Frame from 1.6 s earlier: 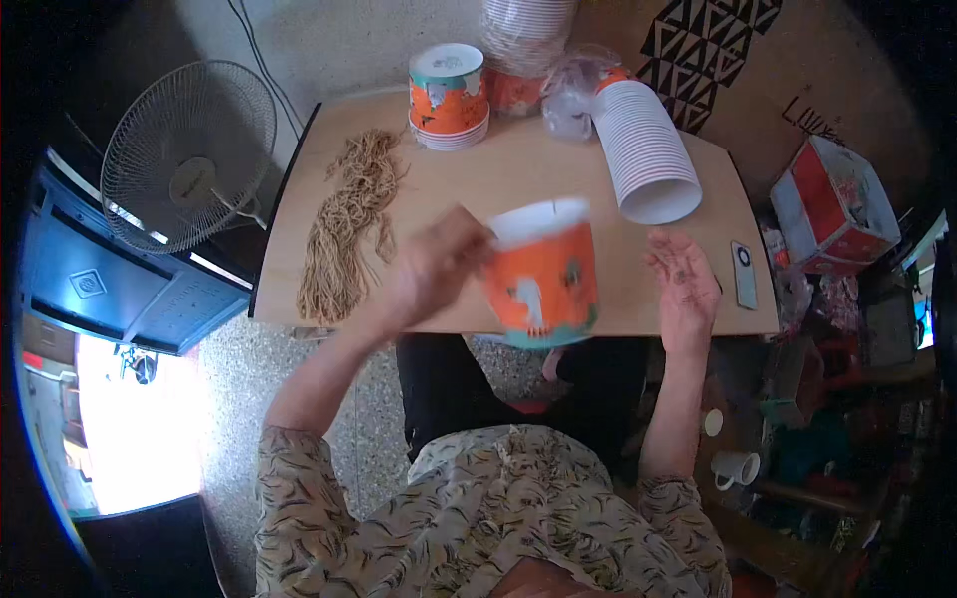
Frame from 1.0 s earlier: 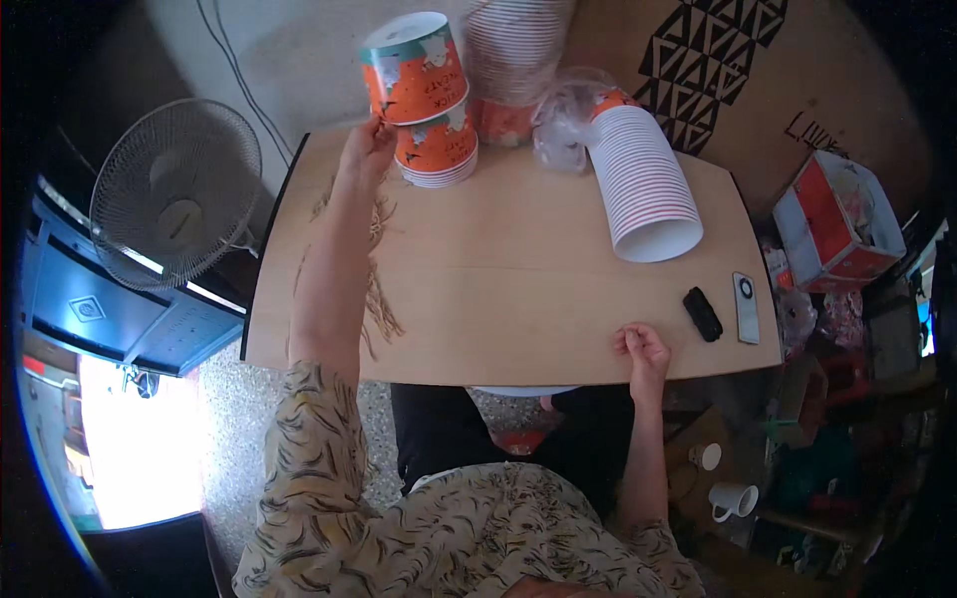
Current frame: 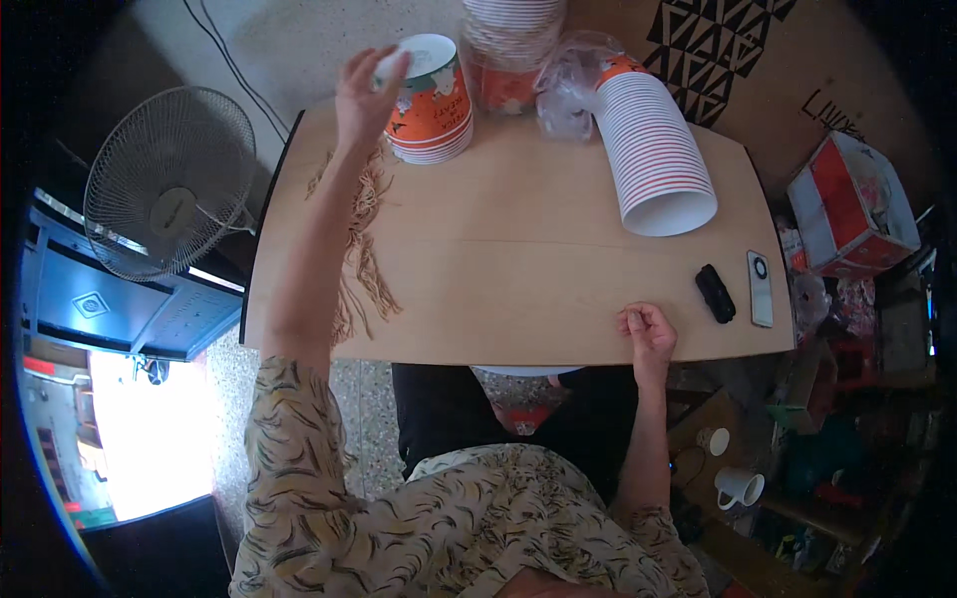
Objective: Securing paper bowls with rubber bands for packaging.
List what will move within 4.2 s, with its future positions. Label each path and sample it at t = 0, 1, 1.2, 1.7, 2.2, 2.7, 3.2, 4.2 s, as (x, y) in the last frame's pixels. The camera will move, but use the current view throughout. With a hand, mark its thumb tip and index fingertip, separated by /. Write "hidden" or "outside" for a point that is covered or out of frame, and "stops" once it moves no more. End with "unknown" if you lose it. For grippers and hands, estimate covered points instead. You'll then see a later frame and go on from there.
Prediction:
orange printed paper bowl: (668, 211) (663, 209) (668, 209) (700, 255) (585, 280) (533, 287) (524, 242) (522, 244)
left hand: (405, 67)/(392, 53) (664, 179)/(670, 165) (665, 182)/(672, 168) (648, 187)/(648, 172) (537, 326)/(532, 263) (482, 291)/(478, 263) (458, 307)/(444, 274) (367, 318)/(360, 320)
right hand: (633, 311)/(628, 310) (675, 188)/(660, 183) (670, 177)/(653, 174) (682, 280)/(680, 276) (554, 343)/(557, 322) (547, 330)/(591, 254) (538, 311)/(584, 268) (554, 315)/(567, 289)

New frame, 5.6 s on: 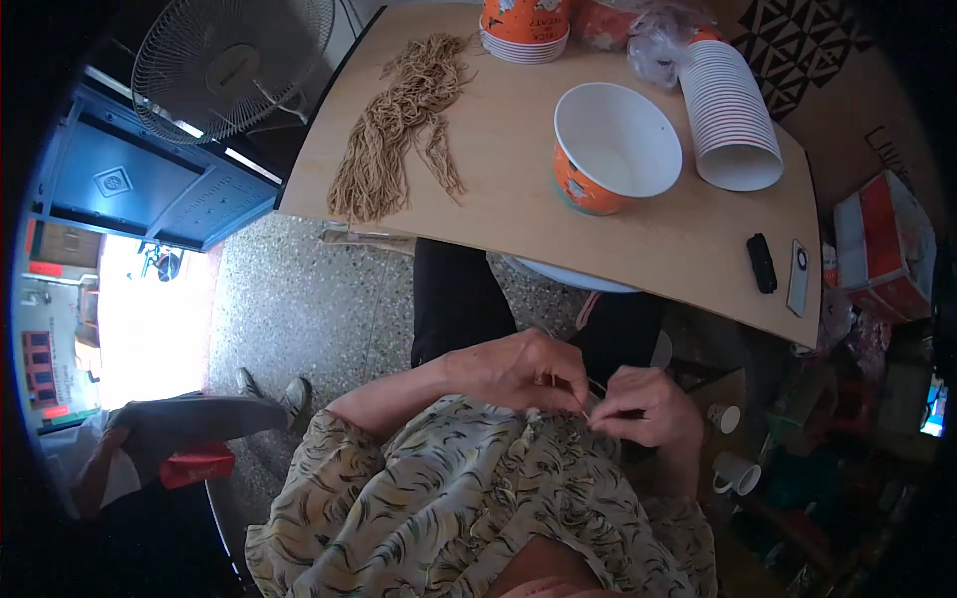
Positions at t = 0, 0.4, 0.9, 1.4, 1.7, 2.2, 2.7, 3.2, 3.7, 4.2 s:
orange printed paper bowl: (615, 147) (615, 147) (615, 147) (617, 147) (629, 219) (588, 216) (577, 171) (574, 171) (575, 169) (582, 176)
tan piece of string: (588, 411) (595, 373) (594, 347) (637, 318) (692, 229) (610, 223) (621, 206) (613, 209) (616, 223) (627, 234)
left hand: (573, 404)/(578, 398) (583, 382)/(584, 373) (583, 342)/(584, 334) (614, 201)/(621, 187) (564, 220)/(572, 211) (572, 199)/(575, 186) (582, 206)/(582, 194) (583, 212)/(586, 196) (590, 228)/(593, 216) (615, 247)/(610, 235)
right hand: (598, 425)/(596, 419) (600, 364)/(591, 329) (604, 348)/(606, 346) (651, 308)/(648, 311) (693, 237)/(694, 234) (621, 224)/(630, 219) (631, 223)/(629, 219) (620, 222)/(619, 220) (622, 233)/(621, 234) (626, 236)/(624, 236)

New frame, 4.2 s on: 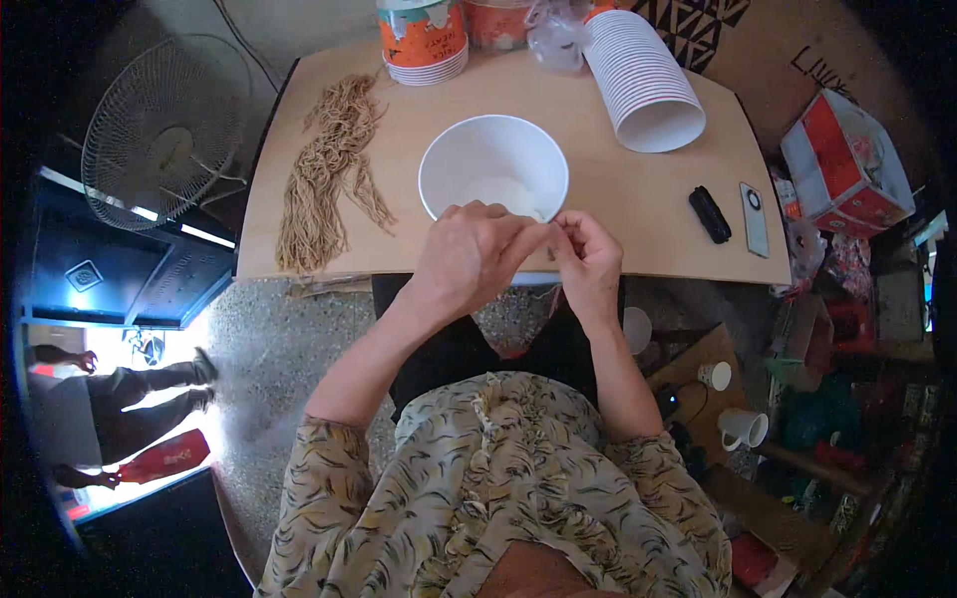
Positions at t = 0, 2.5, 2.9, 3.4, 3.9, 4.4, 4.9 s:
orange printed paper bowl: (493, 179) (567, 181) (591, 187) (442, 167) (475, 178) stops
tan piece of string: (550, 223) (585, 204) (602, 205) (535, 188) (573, 184) (588, 200) (587, 200)
left hand: (536, 239)/(531, 228) (539, 151)/(556, 130) (557, 244)/(565, 220) (465, 186)/(468, 170) (566, 177)/(565, 203) (571, 192)/(556, 215) (569, 202)/(570, 218)
right hand: (552, 225)/(551, 225) (591, 195)/(580, 188) (616, 181)/(603, 177) (572, 180)/(562, 174) (588, 185)/(574, 176) (615, 190)/(602, 179) (607, 206)/(599, 201)

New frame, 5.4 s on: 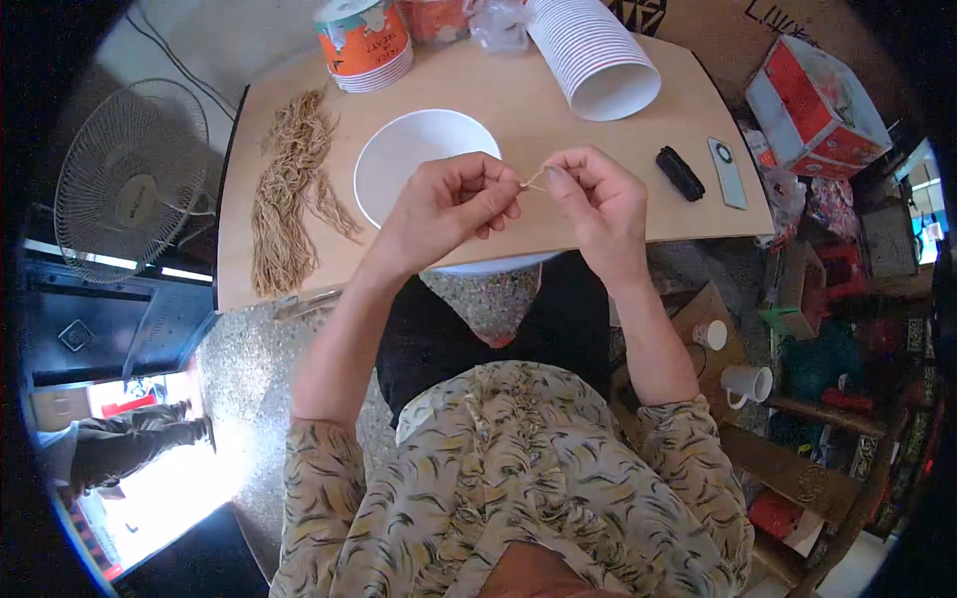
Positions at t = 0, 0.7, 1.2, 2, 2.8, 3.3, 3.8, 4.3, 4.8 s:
tan piece of string: (532, 179) (507, 182) (506, 192) (503, 189) (507, 189) (511, 198) (515, 204) stops
left hand: (513, 189)/(518, 196) (497, 198)/(497, 171) (493, 205)/(493, 188) (484, 190)/(489, 183) (496, 198)/(497, 190) (501, 210)/(503, 198) (500, 203)/(504, 202) (500, 209)/(500, 203) (500, 206)/(494, 201)
right hand: (549, 174)/(548, 174) (518, 179)/(519, 184) (515, 184)/(516, 189) (505, 203)/(510, 188) (515, 195)/(516, 198) (521, 197)/(520, 201) (529, 177)/(519, 178) (514, 206)/(511, 201) (527, 199)/(523, 203)

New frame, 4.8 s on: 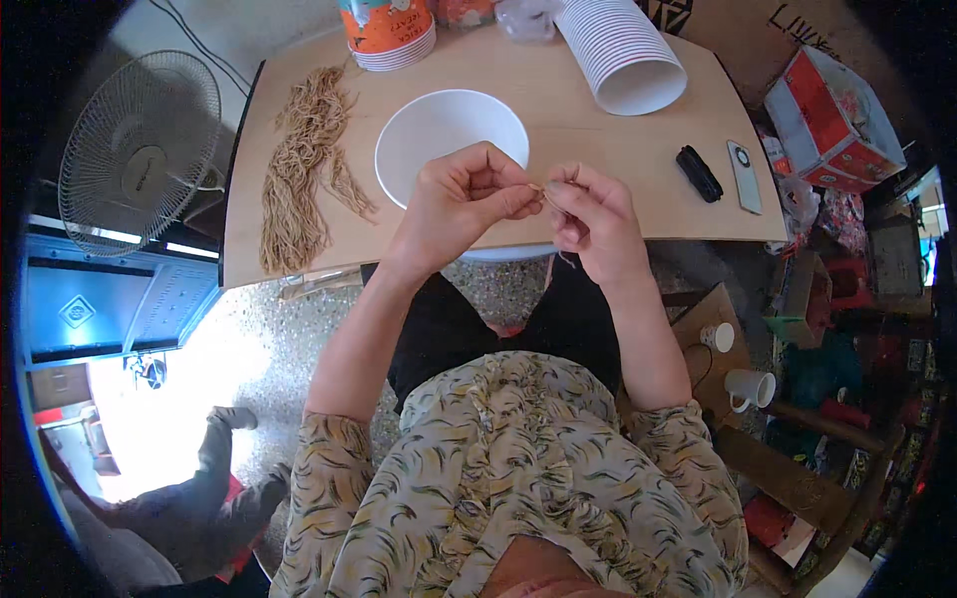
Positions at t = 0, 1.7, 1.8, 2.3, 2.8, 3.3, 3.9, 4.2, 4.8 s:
orange printed paper bowl: (452, 154) (452, 154) (452, 154) (460, 161) (444, 162) (436, 161) (428, 135) (444, 124) (444, 124)
tan piece of string: (543, 194) (583, 196) (585, 199) (619, 225) (611, 212) (608, 198) (562, 143) (541, 160) (557, 160)
left hand: (528, 191)/(522, 185) (543, 209)/(559, 179) (544, 211)/(560, 183) (540, 220)/(544, 209) (506, 210)/(511, 195) (509, 203)/(511, 172) (441, 193)/(446, 169) (552, 232)/(556, 204) (471, 253)/(477, 256)
right hand: (556, 186)/(550, 190) (608, 202)/(610, 206) (609, 203)/(611, 205) (686, 240)/(682, 242) (715, 256)/(709, 248) (718, 238)/(707, 225) (660, 252)/(634, 188) (580, 257)/(558, 195) (590, 230)/(570, 188)

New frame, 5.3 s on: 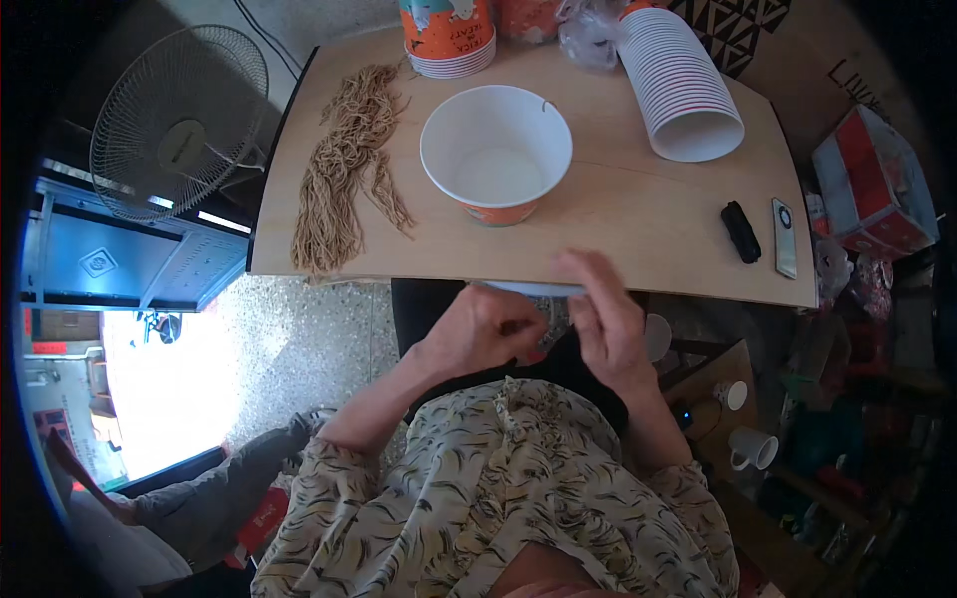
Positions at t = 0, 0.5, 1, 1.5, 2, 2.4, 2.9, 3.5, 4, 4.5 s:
orange printed paper bowl: (495, 151) (495, 151) (495, 151) (495, 151) (481, 156) (493, 206) (498, 203) (482, 190) (503, 190) (513, 191)
tan piece of string: (561, 239) (579, 214) (586, 213) (595, 215) (617, 119) (505, 201) (507, 199) (522, 215) (546, 249) (556, 244)
left hand: (533, 331)/(535, 327) (549, 307)/(549, 302) (553, 308)/(552, 309) (486, 270)/(491, 255) (447, 197)/(442, 185) (455, 204)/(458, 189) (468, 213)/(470, 181) (490, 234)/(507, 194) (524, 257)/(534, 244) (538, 262)/(542, 243)
right hand: (574, 293)/(574, 253) (568, 317)/(570, 294) (579, 313)/(578, 307) (617, 276)/(612, 273) (678, 180)/(682, 154) (510, 214)/(521, 208) (505, 209)/(517, 205) (520, 228)/(528, 219) (553, 261)/(557, 246) (566, 259)/(567, 231)

